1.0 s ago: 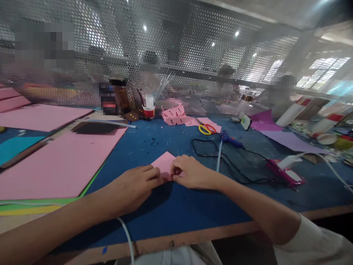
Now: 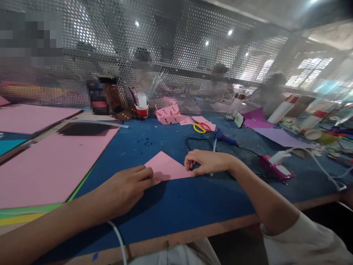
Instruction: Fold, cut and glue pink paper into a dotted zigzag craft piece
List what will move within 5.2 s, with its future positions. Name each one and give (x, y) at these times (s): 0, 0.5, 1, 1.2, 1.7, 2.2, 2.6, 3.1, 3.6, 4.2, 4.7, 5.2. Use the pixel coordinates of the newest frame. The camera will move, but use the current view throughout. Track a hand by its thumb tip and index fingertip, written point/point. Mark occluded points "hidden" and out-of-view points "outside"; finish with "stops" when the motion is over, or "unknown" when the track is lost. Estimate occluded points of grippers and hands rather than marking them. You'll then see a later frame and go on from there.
triangular folded pink paper: (165, 169) (165, 168) (160, 167) (160, 167) (159, 168) stops
left hand: (144, 184)/(168, 179) (141, 184)/(166, 180) (140, 185)/(160, 183) (140, 183)/(158, 185) (136, 180)/(150, 185) (138, 179)/(147, 188) (134, 179)/(142, 184) (129, 184)/(131, 183) (130, 182)/(130, 182) (142, 184)/(145, 186) (150, 180)/(144, 178) (142, 183)/(139, 180)
right hand: (194, 175)/(189, 172) (201, 174)/(190, 173) (167, 179)/(167, 177) stops

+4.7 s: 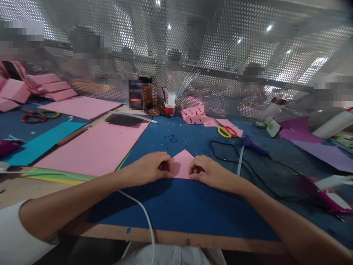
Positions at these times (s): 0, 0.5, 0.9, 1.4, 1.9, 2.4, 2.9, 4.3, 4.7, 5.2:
left hand: (174, 175)/(168, 172) (166, 175)/(164, 173) (163, 175)/(156, 171) (156, 175)/(142, 171) (149, 171)/(139, 168) (162, 174)/(161, 175) (157, 172)/(158, 174) (168, 173)/(166, 175) (167, 171)/(164, 171) (164, 169)/(161, 170)
right hand: (192, 176)/(191, 175) (192, 176)/(191, 176) (191, 176)/(191, 176) (192, 176)/(191, 176) (192, 176)/(191, 176) (192, 176)/(190, 175) (192, 176)/(191, 176) (194, 177)/(193, 179) (195, 175)/(195, 176) (200, 173)/(201, 175)

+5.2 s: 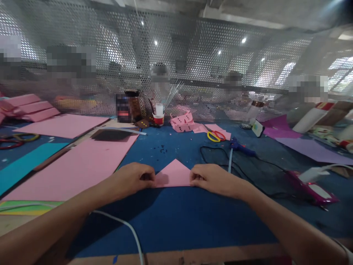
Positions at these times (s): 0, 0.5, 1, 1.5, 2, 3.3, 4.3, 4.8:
left hand: (156, 182)/(153, 184) (152, 183)/(148, 183) (148, 184)/(145, 184) (144, 184)/(157, 181) (150, 180)/(165, 188) (170, 202)/(182, 185) (170, 204)/(183, 186) (168, 201)/(180, 187)
right hand: (193, 182)/(193, 183) (197, 181)/(198, 181) (198, 181)/(198, 180) (201, 181)/(198, 181) (201, 182)/(198, 182) (201, 182)/(198, 182) (190, 183)/(189, 180) (205, 184)/(205, 182)

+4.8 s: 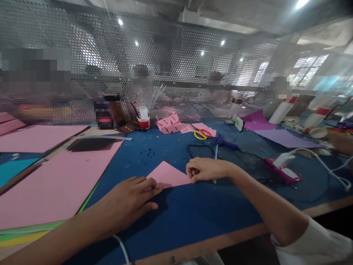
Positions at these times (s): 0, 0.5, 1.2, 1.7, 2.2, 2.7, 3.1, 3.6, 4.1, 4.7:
left hand: (156, 205)/(168, 189) (148, 194)/(147, 200) (138, 195)/(142, 199) (125, 193)/(126, 197) (145, 189)/(147, 191) (145, 188)/(145, 190) (145, 185)/(145, 187) (144, 186)/(158, 188) (148, 193)/(160, 190) (157, 199)/(168, 189)
right hand: (194, 182)/(193, 180) (199, 182)/(197, 179) (180, 188)/(179, 186) (181, 187)/(179, 186) (181, 184)/(180, 185) (179, 183)/(180, 185) (179, 181)/(182, 181) (179, 180)/(174, 181) (178, 182)/(171, 185) (172, 180)/(171, 182)

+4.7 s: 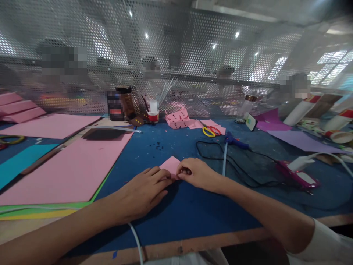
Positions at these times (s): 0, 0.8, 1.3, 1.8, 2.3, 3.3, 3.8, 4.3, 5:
left hand: (166, 191)/(176, 182) (170, 194)/(178, 182) (170, 194)/(180, 181) (169, 194)/(180, 182) (170, 194)/(179, 181) (150, 193)/(154, 188) (134, 194)/(136, 184) (156, 181)/(153, 182) (152, 178)/(155, 183)
right hand: (180, 175)/(178, 176) (184, 175)/(181, 177) (195, 176)/(192, 176) (207, 174)/(204, 176) (190, 171)/(188, 172) (184, 177)/(183, 176) (184, 177)/(184, 176) (184, 170)/(184, 172) (188, 166)/(185, 163)

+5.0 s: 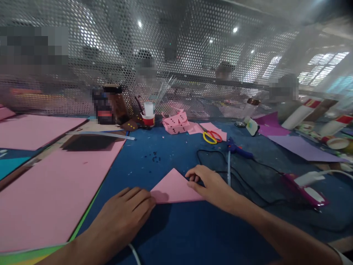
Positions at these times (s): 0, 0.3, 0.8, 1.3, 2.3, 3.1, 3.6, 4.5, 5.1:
triangular folded pink paper: (174, 188) (171, 188) (171, 188) (171, 191) (171, 189) (170, 190) (170, 191) (175, 171) (195, 202)
left hand: (149, 203)/(153, 207) (152, 200)/(153, 203) (152, 202)/(153, 202) (151, 204)/(150, 208) (151, 199)/(149, 201) (150, 203)/(151, 207) (150, 205)/(153, 209) (175, 186)/(175, 189) (190, 191)/(184, 197)
right hand: (191, 184)/(187, 179) (185, 196)/(186, 195) (184, 202)/(183, 199) (185, 199)/(185, 200) (185, 193)/(187, 192) (185, 198)/(189, 198) (186, 200)/(187, 197) (185, 193)/(186, 195) (200, 165)/(195, 172)

